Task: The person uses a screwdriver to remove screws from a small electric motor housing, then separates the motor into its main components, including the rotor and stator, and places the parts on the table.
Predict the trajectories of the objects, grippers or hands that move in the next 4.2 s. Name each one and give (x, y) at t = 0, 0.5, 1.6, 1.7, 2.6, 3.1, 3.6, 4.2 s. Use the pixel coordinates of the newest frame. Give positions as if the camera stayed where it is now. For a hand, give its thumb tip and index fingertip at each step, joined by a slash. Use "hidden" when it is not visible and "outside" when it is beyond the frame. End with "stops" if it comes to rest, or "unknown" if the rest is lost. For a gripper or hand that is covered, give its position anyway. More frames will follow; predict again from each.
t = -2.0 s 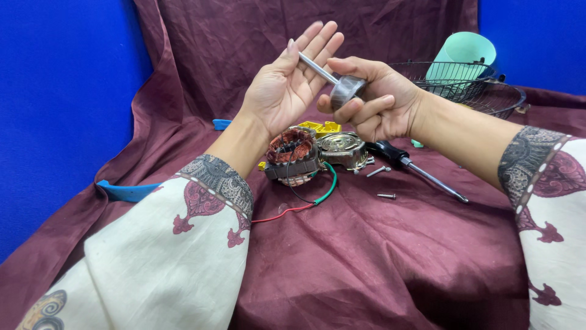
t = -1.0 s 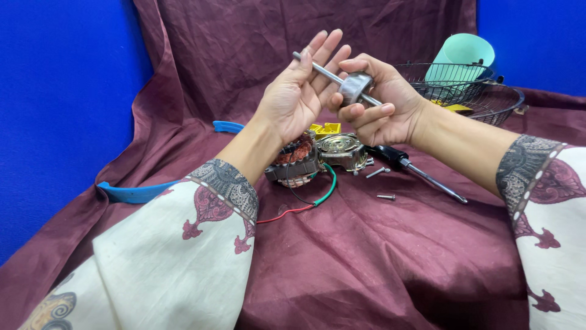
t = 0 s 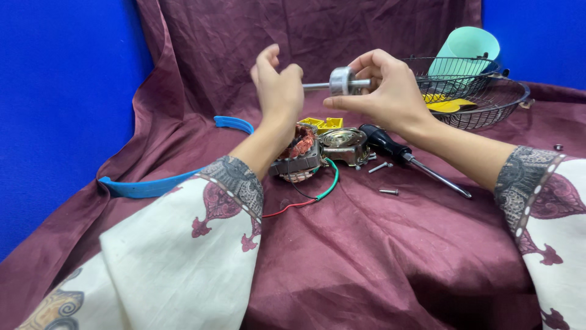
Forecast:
silver rotor with shaft: (340, 82) (333, 69) (351, 88) (352, 89) (371, 86) (375, 91) (366, 106) (375, 88)
stator with copper coils and wires: (298, 153) (298, 153) (298, 153) (298, 153) (297, 141) (266, 53) (276, 85) (286, 96)
left hand: (294, 65)/(274, 40) (321, 84)/(334, 40) (351, 119)/(345, 63) (352, 114)/(346, 70) (291, 158)/(311, 125) (223, 26)/(275, 37) (248, 58)/(284, 76) (267, 70)/(297, 82)
right hand: (329, 104)/(347, 73) (332, 89)/(345, 52) (349, 98)/(347, 70) (349, 91)/(341, 79) (362, 89)/(355, 72) (367, 75)/(373, 65) (352, 92)/(358, 89) (370, 56)/(369, 70)

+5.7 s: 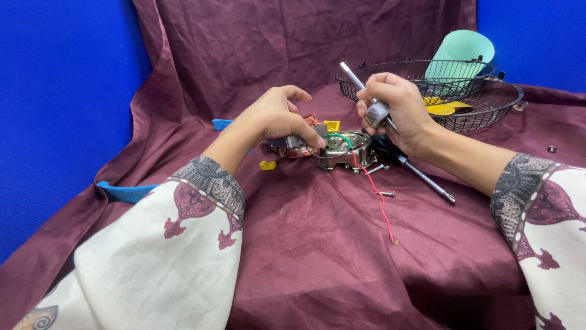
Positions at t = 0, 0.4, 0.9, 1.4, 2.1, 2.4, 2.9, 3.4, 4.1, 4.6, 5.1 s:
silver rotor with shaft: (376, 113) (369, 110) (344, 100) (275, 67) (266, 74) (268, 80) (274, 77) (325, 65) (338, 79) (335, 79) (348, 89)
shiny metal motor end cap: (345, 149) (345, 149) (345, 149) (345, 149) (347, 145) (354, 131) (359, 107) (377, 56) (361, 77) (359, 84) (363, 89)
left hand: (314, 145)/(304, 100) (309, 161)/(307, 114) (356, 128)/(349, 82) (282, 56)/(274, 59) (280, 59)/(273, 71) (293, 78)/(269, 57) (291, 69)/(266, 63) (341, 65)/(325, 48) (363, 89)/(340, 59) (341, 84)/(324, 77) (338, 81)/(339, 85)
right hand: (363, 91)/(367, 92) (366, 89)/(352, 87) (362, 79)/(355, 83) (344, 164)/(339, 125) (344, 164)/(338, 105) (348, 151)/(342, 88) (344, 136)/(349, 91) (429, 17)/(365, 35) (393, 43)/(348, 61) (375, 53)/(354, 66) (363, 73)/(358, 52)

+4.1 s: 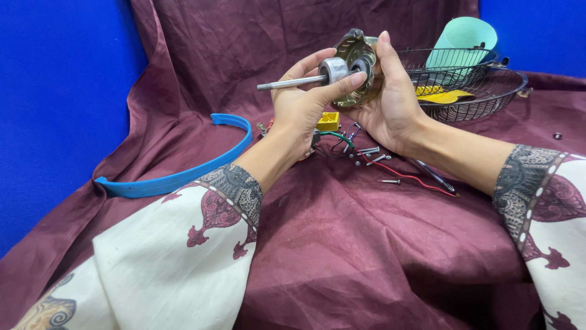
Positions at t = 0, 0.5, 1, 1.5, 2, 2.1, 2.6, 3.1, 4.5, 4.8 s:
silver rotor with shaft: (333, 72) (331, 72) (344, 81) (356, 82) (361, 89) (361, 93) (350, 105) hidden (300, 101) (297, 97)
stator with copper coils and wires: (311, 144) (311, 144) (311, 144) (311, 144) (296, 137) (296, 137) (299, 116) (330, 112) (330, 98) (328, 93)
shiny metal motor end cap: (357, 69) (355, 75) (359, 81) (365, 93) (370, 98) (373, 99) (370, 101) (347, 104) (362, 103) (360, 100)
left hand: (359, 81)/(336, 51) (337, 77)/(319, 71) (334, 74)/(335, 78) (327, 73)/(324, 66) (294, 162)/(285, 133) (290, 157)/(287, 123) (292, 133)/(297, 55) (326, 138)/(358, 51) (342, 140)/(331, 77) (340, 137)/(330, 68)
right hand: (389, 33)/(344, 53) (371, 44)/(350, 58) (359, 64)/(354, 44) (372, 58)/(344, 78) (373, 71)/(354, 89) (367, 76)/(358, 93) (353, 93)/(364, 85) (325, 112)/(343, 85) (356, 77)/(330, 89) (360, 69)/(325, 86)

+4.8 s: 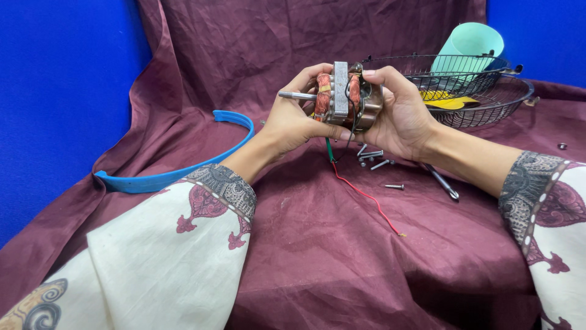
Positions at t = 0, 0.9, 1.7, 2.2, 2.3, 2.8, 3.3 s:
silver rotor with shaft: (305, 96) (317, 90) (318, 100) (335, 83) (336, 82) (336, 88) (337, 95)
stator with copper coils and wires: (337, 93) (353, 96) (358, 96) (361, 102) (364, 100) (369, 101) (370, 102)
shiny metal motor end cap: (368, 101) (373, 107) (380, 100) (379, 115) (381, 114) stops
brass-toned metal motor end cap: (279, 128) (279, 128) (279, 128) (279, 128) (296, 127) (296, 92) (323, 89)
left hand: (346, 138)/(338, 68) (363, 122)/(349, 71) (362, 133)/(350, 71) (299, 105)/(304, 75) (299, 132)/(264, 101) (297, 108)/(265, 61) (309, 111)/(300, 44)
right hand: (369, 70)/(333, 86) (365, 67)/(332, 88) (394, 50)/(332, 85) (374, 72)/(354, 79) (375, 73)/(356, 78) (370, 79)/(362, 81) (365, 81)/(359, 90)

